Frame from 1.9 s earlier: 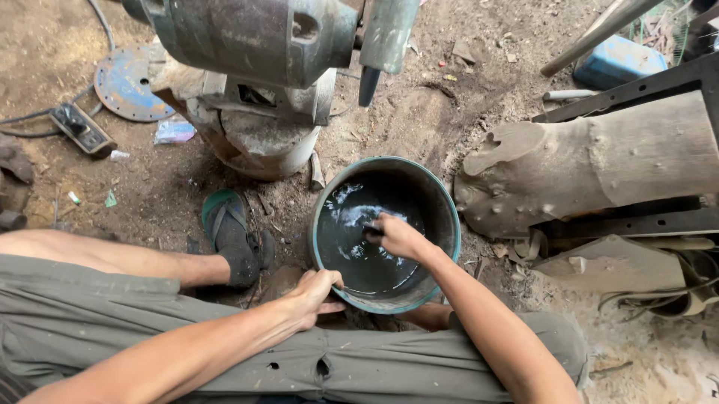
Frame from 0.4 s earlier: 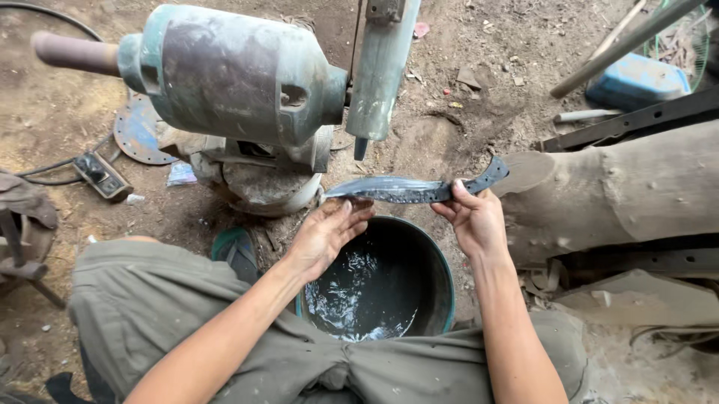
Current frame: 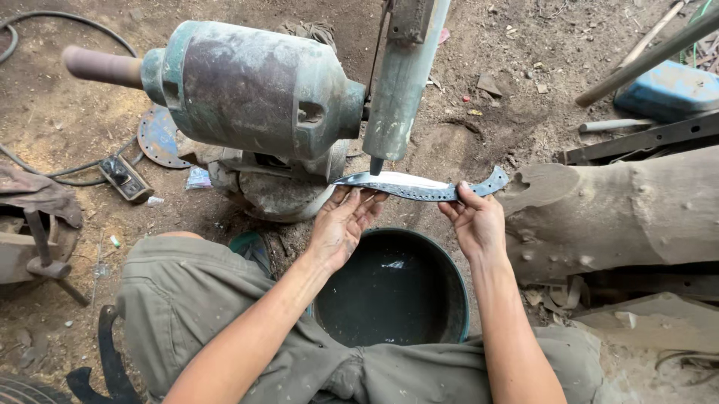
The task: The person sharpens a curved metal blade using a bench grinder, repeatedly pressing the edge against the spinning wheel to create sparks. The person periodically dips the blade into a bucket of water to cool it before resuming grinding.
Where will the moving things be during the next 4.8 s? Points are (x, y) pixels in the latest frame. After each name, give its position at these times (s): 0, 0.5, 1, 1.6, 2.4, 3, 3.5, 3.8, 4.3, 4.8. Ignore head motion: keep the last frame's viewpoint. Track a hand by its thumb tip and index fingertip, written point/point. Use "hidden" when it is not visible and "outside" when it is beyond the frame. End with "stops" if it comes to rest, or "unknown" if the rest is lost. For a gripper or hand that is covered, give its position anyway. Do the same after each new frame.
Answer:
curved metal knife blade: (418, 189) (418, 173) (363, 163) (488, 204) (515, 235) (599, 105) (581, 109) (564, 131) (606, 99) (571, 111)
teal-rimmed water bucket: (388, 296) (388, 296) (388, 296) (381, 292) (401, 275) (497, 145) (493, 145) (489, 148) (510, 127) (504, 127)
left hand: (357, 192)/(361, 184) (360, 175)/(369, 172) (316, 179)/(324, 173) (336, 256)/(317, 248) (346, 292)/(346, 291) (449, 159)/(441, 160) (452, 141)/(435, 147) (453, 148)/(434, 150) (456, 146)/(426, 144) (417, 199)/(407, 199)
right hand: (467, 184)/(466, 189) (469, 168)/(469, 172) (422, 149)/(421, 152) (524, 218)/(525, 215) (493, 226)/(482, 238) (577, 102)/(558, 110) (579, 95)/(551, 101) (582, 114)/(552, 121) (639, 82)/(623, 97) (586, 114)/(579, 121)

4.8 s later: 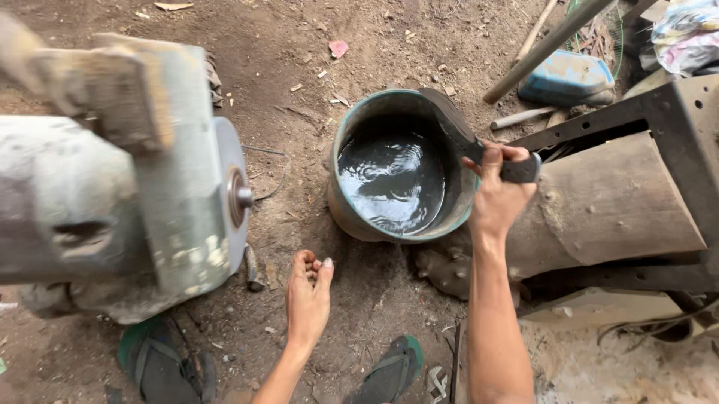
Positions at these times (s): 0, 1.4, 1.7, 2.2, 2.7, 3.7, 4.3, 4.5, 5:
curved metal knife blade: (470, 144) (340, 244) (347, 229) (326, 228) (249, 243) (291, 224) (336, 222) (346, 222) (367, 223)
left hand: (328, 262)/(318, 261) (274, 264)/(277, 256) (284, 248)/(285, 237) (262, 251)/(262, 250) (190, 281)/(196, 267) (233, 254)/(241, 245) (279, 245)/(278, 244) (290, 243)/(288, 233) (311, 239)/(313, 230)
right hand: (485, 147)/(480, 152) (395, 225)/(390, 219) (404, 211)/(401, 205) (380, 204)/(379, 200) (321, 201)/(317, 194) (355, 192)/(351, 190) (390, 198)/(388, 194) (402, 201)/(401, 197) (418, 207)/(417, 204)

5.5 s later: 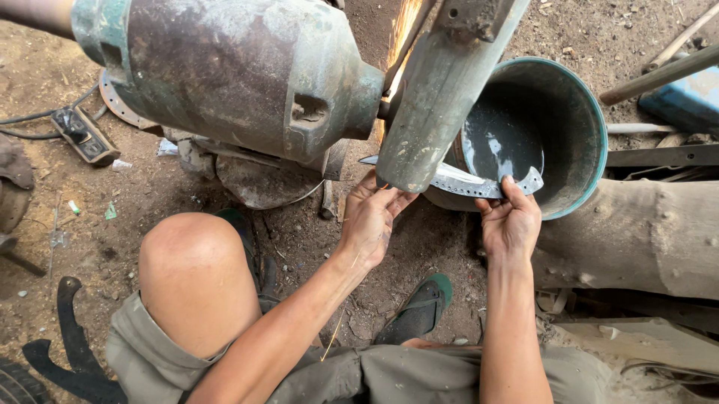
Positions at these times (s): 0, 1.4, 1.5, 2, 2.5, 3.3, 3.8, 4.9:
curved metal knife blade: (453, 181) (355, 168) (358, 166) (403, 163) (454, 177) (471, 188) (431, 185) (361, 172)
left hand: (397, 185)/(404, 175) (288, 186)/(292, 173) (297, 185)/(302, 173) (347, 179)/(352, 174) (397, 182)/(400, 171) (415, 185)/(426, 179) (368, 192)/(370, 190) (307, 192)/(314, 186)
right hand: (511, 178)/(509, 175) (429, 148)/(421, 139) (435, 151)/(428, 138) (473, 151)/(470, 148) (515, 171)/(515, 167) (526, 187)/(525, 185) (486, 174)/(485, 170) (441, 156)/(438, 147)

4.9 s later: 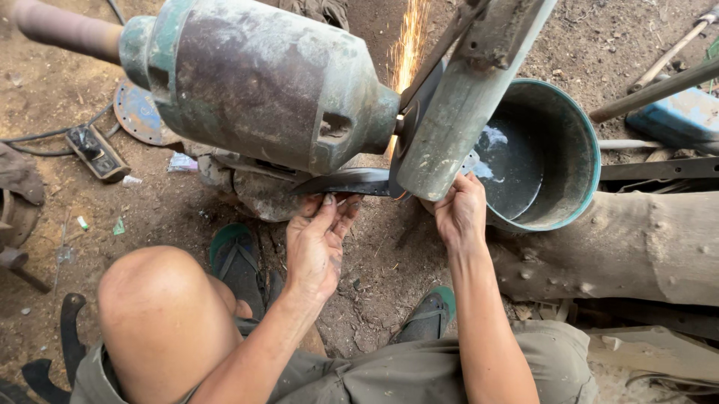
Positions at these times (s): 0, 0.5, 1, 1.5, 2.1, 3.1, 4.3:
curved metal knife blade: (377, 182) (443, 190) (466, 196) (471, 199) (457, 195) (376, 183) (368, 180)
left hand: (329, 200)/(336, 194) (380, 195)/(383, 192) (412, 197)/(420, 188) (422, 199)/(431, 191) (406, 199)/(414, 190) (325, 201)/(332, 190) (310, 198)/(314, 186)
right hand: (451, 167)/(447, 159) (495, 178)/(494, 174) (521, 194)/(520, 188) (525, 201)/(523, 198) (512, 192)/(509, 189) (447, 171)/(441, 163) (438, 163)/(430, 148)

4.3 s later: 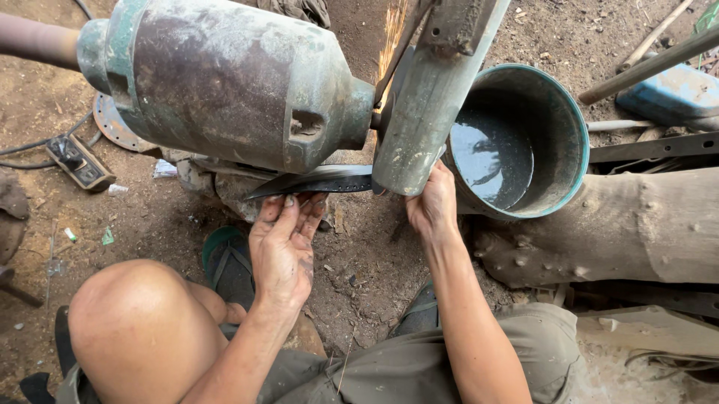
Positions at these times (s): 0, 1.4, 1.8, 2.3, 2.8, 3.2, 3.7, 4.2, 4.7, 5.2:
curved metal knife blade: (351, 178) (346, 178) (347, 176) (346, 177) (361, 173) (410, 173) (436, 180) (466, 189) (430, 185) (558, 164)
left hand: (291, 200)/(294, 188) (282, 199)/(280, 197) (285, 195)/(282, 194) (283, 195)/(283, 191) (313, 191)/(318, 184) (346, 186)/(349, 177) (379, 190)/(382, 183) (410, 188)/(417, 183) (374, 194)/(377, 187) (373, 232)/(381, 227)
right hand: (421, 156)/(413, 142) (412, 155)/(406, 145) (415, 156)/(407, 144) (415, 157)/(407, 144) (432, 154)/(434, 154) (464, 158)/(465, 161) (491, 170)/(491, 166) (515, 186)/(513, 182) (484, 174)/(484, 169) (600, 158)/(609, 161)

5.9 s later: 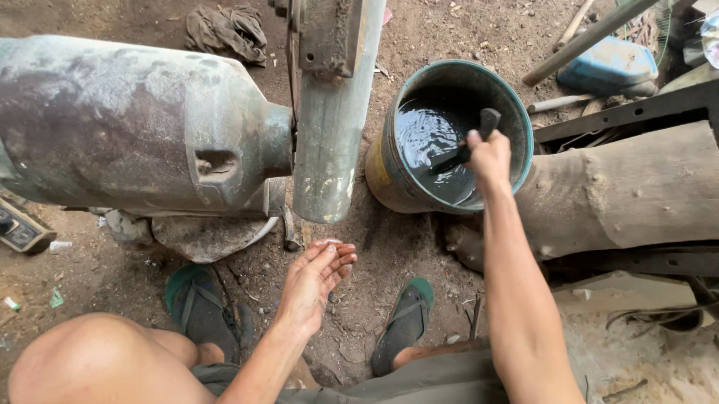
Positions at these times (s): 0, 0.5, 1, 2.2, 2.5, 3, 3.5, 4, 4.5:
curved metal knife blade: (461, 154) (462, 212) (397, 208) (311, 190) (318, 187) (390, 182) (413, 188) (387, 188) (314, 191)
left hand: (332, 242)/(340, 237) (370, 256)/(377, 251) (330, 222)/(332, 214) (259, 220)/(264, 214) (279, 214)/(284, 209) (326, 201)/(326, 198) (351, 202)/(353, 195) (324, 205)/(325, 202) (270, 219)/(274, 215)
right hand: (473, 129)/(468, 132) (546, 172)/(531, 179) (451, 197)/(450, 192) (385, 165)/(386, 158) (401, 163)/(401, 159) (441, 170)/(442, 163) (460, 179)/(463, 174) (435, 172)/(439, 168) (393, 165)/(392, 156)

